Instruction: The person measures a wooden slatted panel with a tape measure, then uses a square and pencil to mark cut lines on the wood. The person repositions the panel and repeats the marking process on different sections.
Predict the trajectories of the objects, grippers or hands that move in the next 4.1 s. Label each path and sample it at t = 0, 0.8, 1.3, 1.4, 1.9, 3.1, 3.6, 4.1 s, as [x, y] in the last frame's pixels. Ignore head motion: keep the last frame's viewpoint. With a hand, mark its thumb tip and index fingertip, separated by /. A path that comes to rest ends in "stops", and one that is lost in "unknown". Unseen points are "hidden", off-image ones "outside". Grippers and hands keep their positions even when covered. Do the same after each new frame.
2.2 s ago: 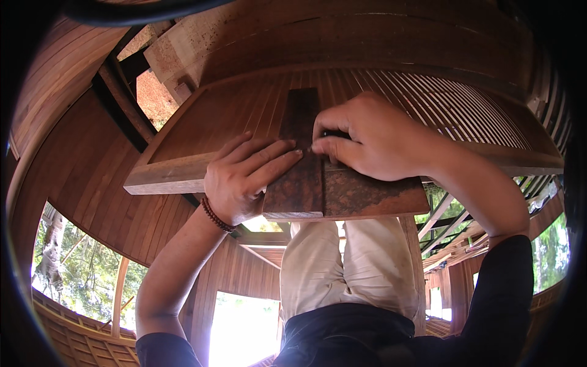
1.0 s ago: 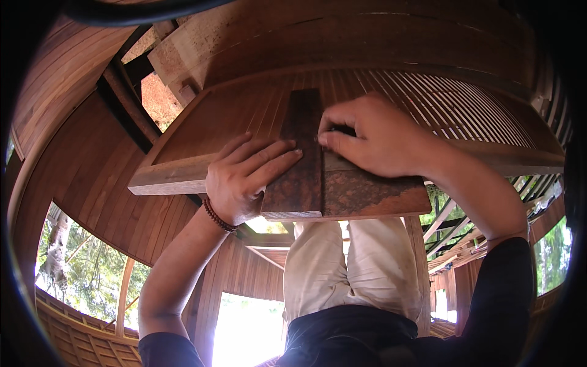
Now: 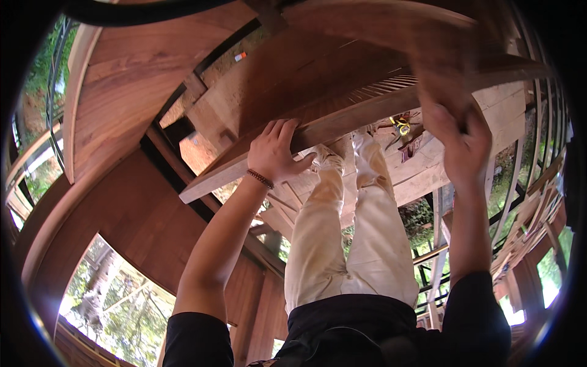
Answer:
wooden slatted panel: [367, 99] [346, 90] [355, 88] [356, 88] [356, 93] [302, 105] [312, 103] [357, 81]
dark wooden try square: [436, 50] [447, 202] [378, 152] [375, 146] [347, 162] stops
short pencil: hidden hidden hidden hidden hidden hidden [386, 121] [422, 144]
left hand: [307, 153]/[293, 121] [291, 120]/[268, 111] [295, 114]/[268, 100] [297, 114]/[270, 102] [314, 130]/[289, 114] [218, 199]/[205, 189] [219, 165]/[215, 154] [190, 186]/[187, 168]
right hand: [436, 115]/[440, 96] [420, 222]/[422, 214] [384, 166]/[383, 159] [389, 156]/[389, 149] [404, 139]/[408, 134] [363, 147]/[365, 140] [384, 125]/[383, 114] [405, 148]/[420, 141]

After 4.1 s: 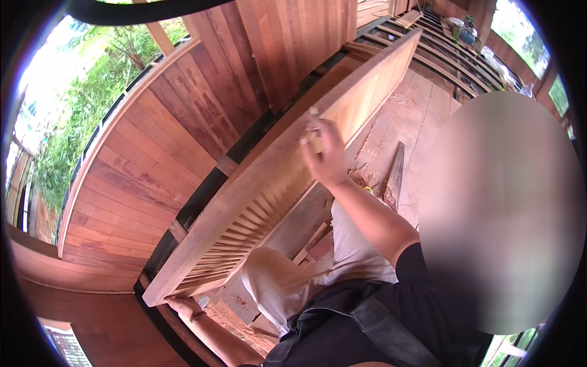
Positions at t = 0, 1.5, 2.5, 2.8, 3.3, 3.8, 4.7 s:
wooden slatted panel: [293, 174] [305, 160] [327, 222] [316, 225] [273, 220] [269, 209] [261, 198]
dark wooden try square: [323, 246] hidden hidden hidden hidden hidden [350, 240]
left hand: [158, 299]/[160, 288] [59, 323]/[83, 333] [173, 345]/[188, 356] [203, 345]/[208, 357] [207, 343]/[203, 342] [247, 318]/[231, 300] [216, 275]/[198, 267]
right hand: [308, 137]/[311, 121] [409, 236]/[398, 264] [420, 213]/[415, 225] [405, 206]/[401, 215] [315, 209]/[326, 210] [278, 205]/[297, 207] [366, 248]/[373, 234]

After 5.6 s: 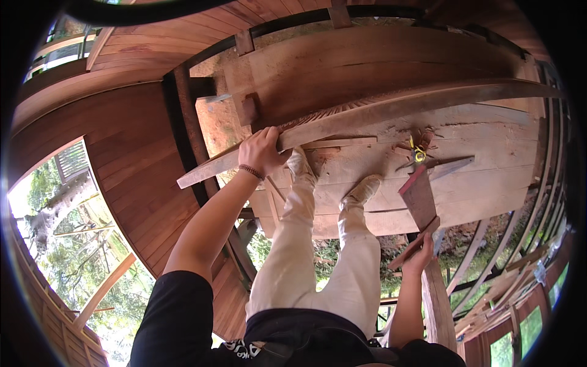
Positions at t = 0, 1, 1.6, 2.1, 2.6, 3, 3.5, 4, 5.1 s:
wooden slatted panel: [367, 108] [357, 101] [356, 105] [353, 96] [349, 95] [352, 91] stops
dark wooden try square: [422, 204] [308, 148] [295, 152] [299, 148] [302, 148] [302, 141] [303, 145] stops
left hand: [290, 147]/[280, 132] [287, 154]/[281, 137] [282, 141]/[280, 139] [289, 141]/[264, 105] [301, 167]/[280, 113] [299, 158]/[278, 105] [301, 162]/[279, 111] stops
right hand: [426, 232]/[422, 227] [314, 179]/[329, 168] [328, 194]/[339, 189] [330, 161]/[332, 151] [332, 165]/[334, 154] [331, 158]/[332, 148] [331, 161]/[330, 153] [332, 169]/[331, 160] [343, 168]/[338, 169]

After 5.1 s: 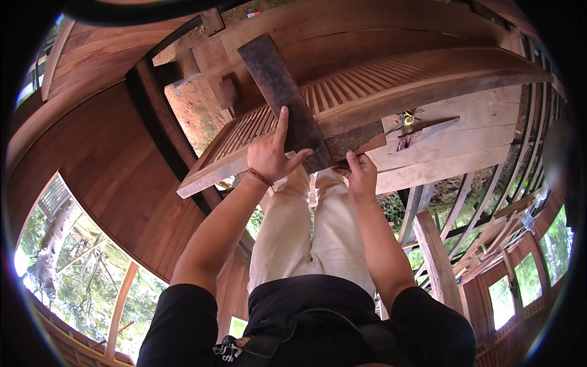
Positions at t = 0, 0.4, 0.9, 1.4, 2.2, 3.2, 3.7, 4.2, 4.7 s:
dark wooden try square: [307, 138] [307, 135] [306, 137] [304, 134] [304, 134] [300, 132] [302, 132] [438, 190] [391, 203]
short pencil: [341, 166] [341, 164] [350, 162] [357, 182] [325, 138] [346, 135] [327, 124] hidden hidden
left hand: [309, 154]/[279, 105] [307, 152]/[278, 104] [306, 153]/[277, 106] [306, 149]/[277, 102] [306, 150]/[279, 101] [299, 145]/[270, 97] [282, 128]/[249, 88] [284, 118]/[274, 95] [285, 114]/[281, 98]
right hand: [350, 151]/[343, 152] [350, 149]/[344, 152] [356, 148]/[349, 154] [358, 172]/[355, 169] [326, 146]/[327, 141] [338, 161]/[339, 138] [331, 144]/[324, 129] [399, 232]/[406, 210] [353, 234]/[357, 224]

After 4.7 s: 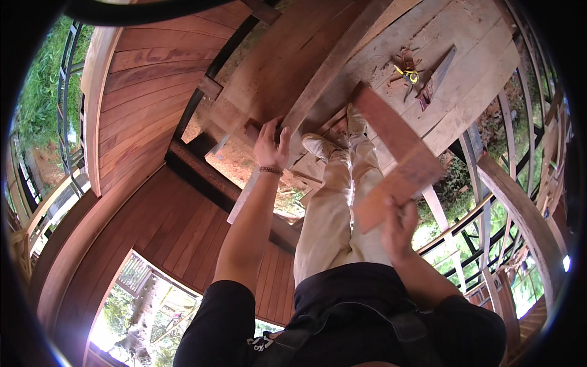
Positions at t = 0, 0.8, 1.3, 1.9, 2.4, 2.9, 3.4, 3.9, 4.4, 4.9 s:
wooden slatted panel: [330, 72] [333, 75] [328, 77] [317, 96] [321, 91] [326, 84] stops
dark wooden try square: [408, 151] [308, 121] [312, 114] [301, 95] [291, 83] [295, 82] [293, 76] stops
short pencil: hidden hidden hidden [299, 64] [306, 57] [307, 78] [307, 97] [300, 96] stops
left hand: [288, 127]/[280, 118] [268, 142]/[281, 123] [289, 147]/[284, 137] [274, 137]/[265, 129] [258, 124]/[244, 120] stops
right hand: [387, 197]/[388, 187] [290, 136]/[310, 127] [312, 140]/[327, 119] [319, 81]/[301, 70] [298, 73]/[289, 56] [298, 72]/[290, 53] [313, 99]/[303, 96] [295, 98]/[297, 96] stops

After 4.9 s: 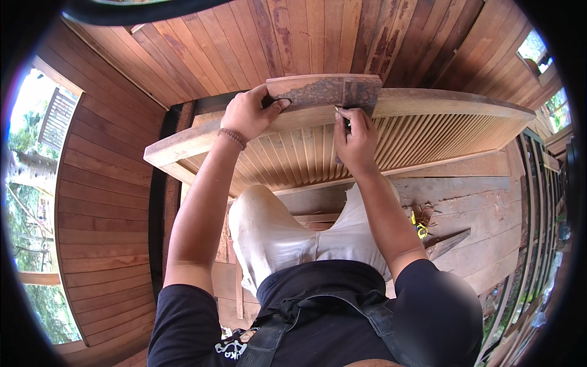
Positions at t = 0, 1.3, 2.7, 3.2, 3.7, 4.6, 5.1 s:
dark wooden try square: [357, 99] [351, 105] [347, 106] [346, 105] [346, 102] [357, 98] [355, 103]
short pencil: [344, 117] [381, 94] [377, 95] [375, 95] [375, 93] [392, 84] [412, 73]
left hand: [286, 102]/[273, 96] [283, 109]/[277, 101] [278, 110]/[273, 103] [279, 108]/[274, 101] [281, 108]/[274, 104] [298, 107]/[286, 96] [300, 108]/[288, 96]
right hand: [338, 116]/[340, 114] [360, 106]/[365, 84] [356, 107]/[364, 85] [354, 107]/[364, 84] [354, 105]/[363, 83] [396, 91]/[384, 71] [414, 66]/[416, 56]

